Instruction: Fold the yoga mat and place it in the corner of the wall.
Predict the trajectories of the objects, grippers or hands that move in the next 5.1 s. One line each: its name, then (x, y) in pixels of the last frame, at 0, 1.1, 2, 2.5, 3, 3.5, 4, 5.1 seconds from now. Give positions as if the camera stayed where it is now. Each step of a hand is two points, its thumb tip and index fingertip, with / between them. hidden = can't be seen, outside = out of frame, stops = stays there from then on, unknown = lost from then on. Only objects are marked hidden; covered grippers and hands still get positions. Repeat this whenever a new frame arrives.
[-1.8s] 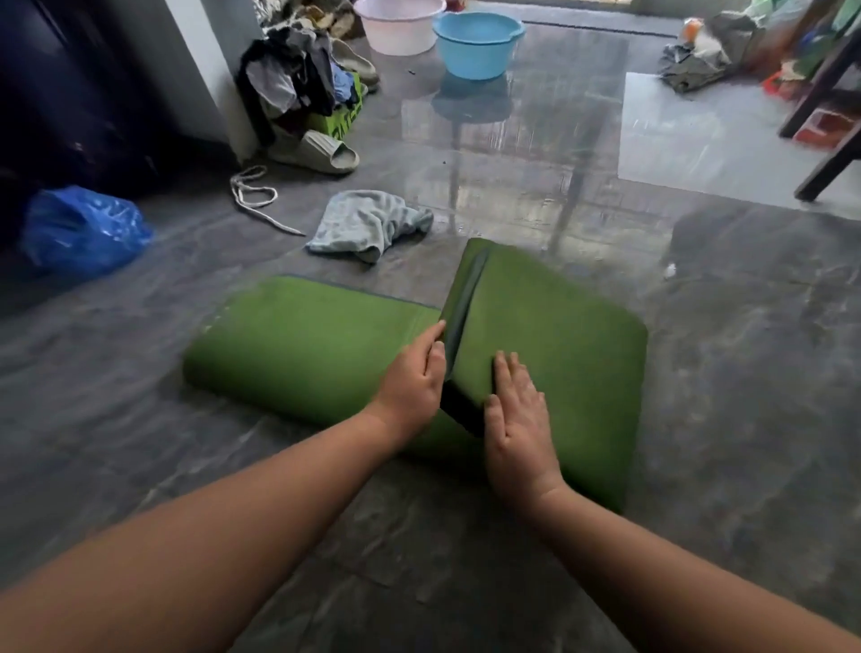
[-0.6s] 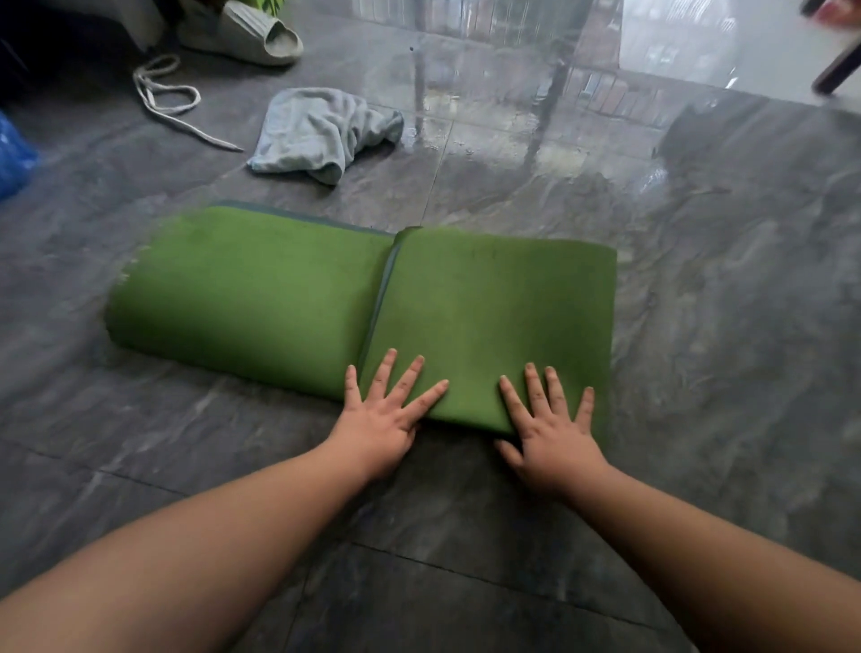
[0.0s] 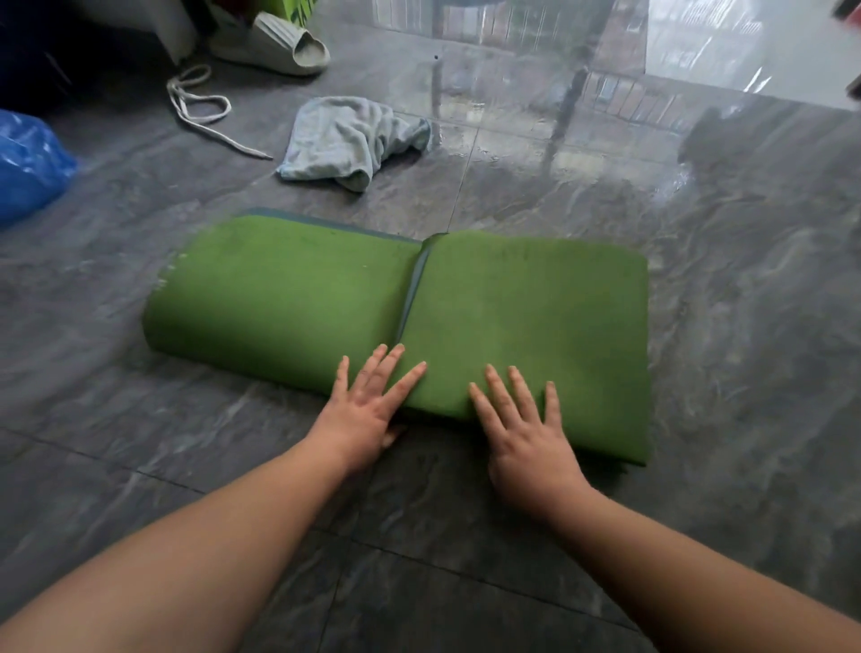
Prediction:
green yoga mat: (410, 327) (439, 307) (797, 280) (825, 384) (812, 463) outside (633, 443) (624, 453)
left hand: (398, 429)/(417, 360) (378, 356)/(393, 297) outside/(827, 212) (695, 303)/outside (622, 374)/(770, 220) (700, 277)/(763, 196) (530, 614)/(549, 559) (548, 427)/(595, 361)
right hand: (497, 466)/(480, 394) (503, 398)/(486, 318) (816, 359)/outside outside outside outside (770, 627)/(735, 550) (688, 455)/(671, 374)

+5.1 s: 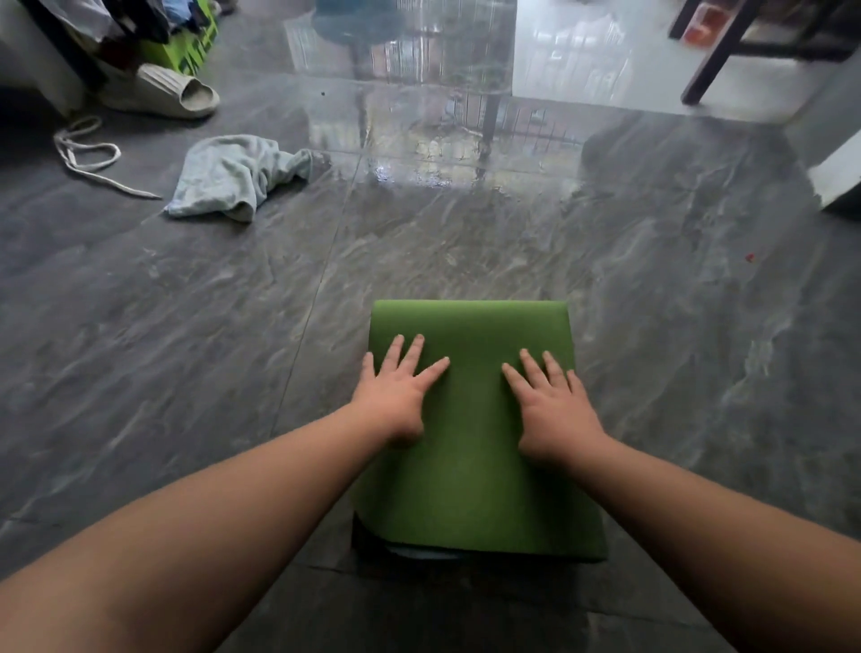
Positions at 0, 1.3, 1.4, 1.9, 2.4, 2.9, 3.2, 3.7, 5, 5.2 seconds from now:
green yoga mat: (474, 431) (473, 429) (472, 429) (481, 433) (549, 420) hidden hidden hidden hidden hidden
left hand: (406, 416)/(445, 352) (401, 431)/(362, 386) (401, 429)/(361, 387) (404, 430)/(370, 393) (392, 411)/(323, 303) unknown
right hand: (527, 424)/(509, 355) (543, 425)/(578, 380) (544, 423)/(584, 386) (562, 425)/(575, 389) (757, 455)/(771, 391) unknown

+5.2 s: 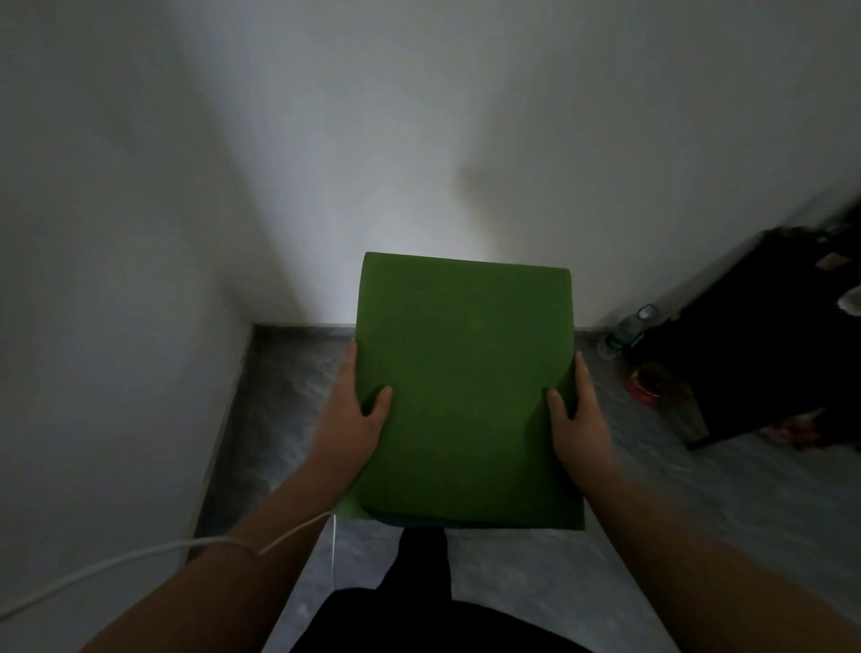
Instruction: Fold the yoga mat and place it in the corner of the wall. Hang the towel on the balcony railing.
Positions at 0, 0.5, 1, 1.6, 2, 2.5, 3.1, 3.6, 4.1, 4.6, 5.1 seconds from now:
green yoga mat: (465, 390) (508, 344) (506, 373) (492, 380) (490, 387) (491, 385) (491, 384) (488, 376) stops
left hand: (389, 388)/(352, 340) (468, 316)/(445, 284) (480, 362)/(467, 342) (469, 372)/(457, 357) (467, 376)/(453, 363) (482, 358)/(481, 342) (485, 366)/(482, 350) (483, 416)/(484, 399) (485, 411)/(484, 393) (472, 368)/(458, 358) (458, 315)/(415, 305)
right hand: (551, 389)/(581, 350) (570, 323)/(589, 300) (541, 364)/(554, 350) (521, 373)/(532, 360) (518, 379)/(528, 366) (504, 352)/(510, 338) (502, 356)/(508, 343) (509, 417)/(508, 399) (510, 413)/(508, 397) (515, 370)/(509, 353) (501, 290)/(478, 262)

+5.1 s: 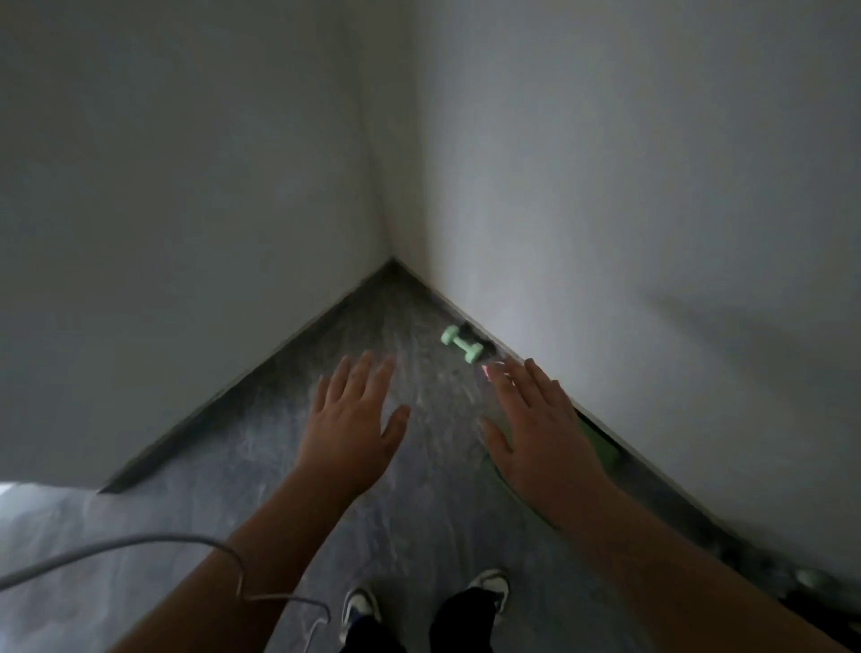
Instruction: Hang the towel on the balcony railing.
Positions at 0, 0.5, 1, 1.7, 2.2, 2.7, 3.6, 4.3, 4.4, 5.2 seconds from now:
left hand: (404, 404)/(388, 356) outside unknown
right hand: (485, 416)/(494, 362) outside/(25, 621) unknown

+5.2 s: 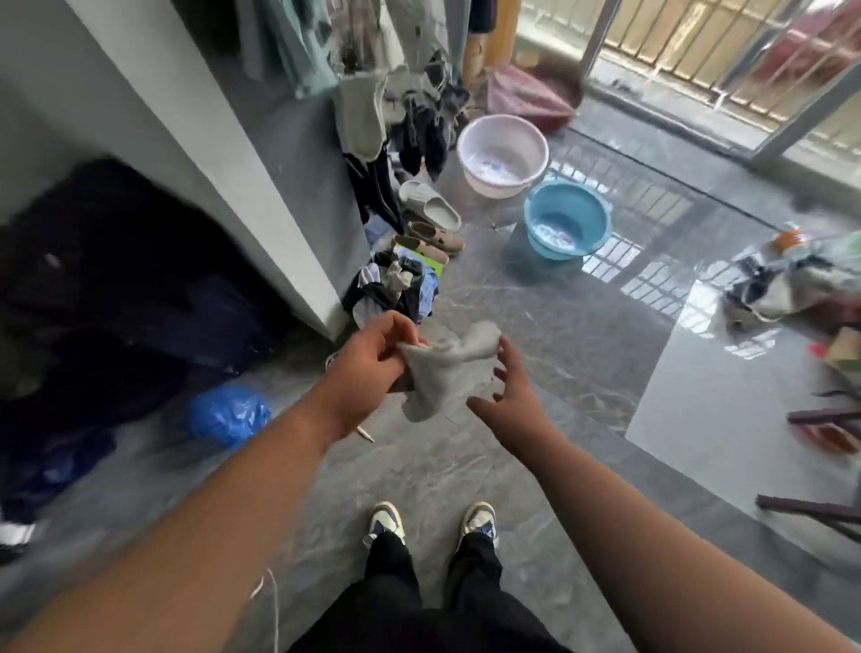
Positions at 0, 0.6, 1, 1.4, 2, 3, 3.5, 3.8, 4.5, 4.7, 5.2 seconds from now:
light blue-gray towel: (451, 366) (514, 382) (634, 354) (832, 369) outside outside outside outside outside outside outside
left hand: (408, 357)/(417, 349) (546, 317)/(564, 308) (657, 264)/(671, 266) outside outside outside outside outside outside outside outside
right hand: (466, 400)/(496, 339) (556, 389)/(579, 354) (819, 386)/(807, 379) outside outside outside outside outside outside outside outside

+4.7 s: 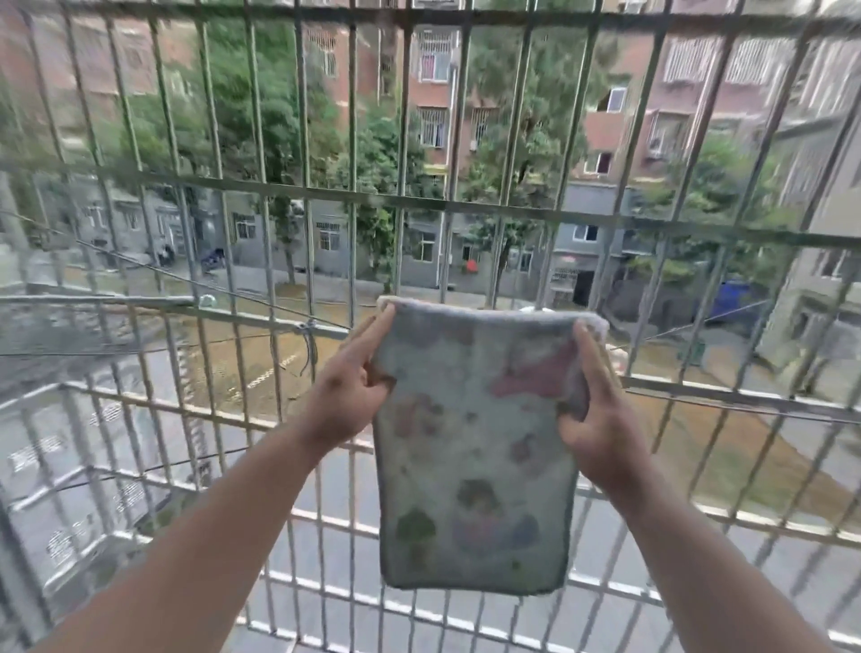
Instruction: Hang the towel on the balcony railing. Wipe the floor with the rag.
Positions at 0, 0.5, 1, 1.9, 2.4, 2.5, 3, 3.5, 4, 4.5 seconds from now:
light blue-gray towel: (478, 447) (485, 363) (483, 390) (475, 465) (476, 484) (477, 486) (473, 414) (473, 414) hidden hidden
left hand: (390, 380)/(389, 307) (407, 293)/(419, 242) (418, 312)/(430, 280) (434, 354)/(436, 355) (412, 387)/(432, 381) (419, 382)/(433, 376) (484, 469)/(502, 427) outside unknown
right hand: (562, 418)/(577, 323) (546, 335)/(554, 267) (538, 339)/(536, 294) (499, 366)/(498, 352) (507, 419)/(494, 405) (505, 413)/(494, 396) (546, 518)/(571, 468) outside unknown

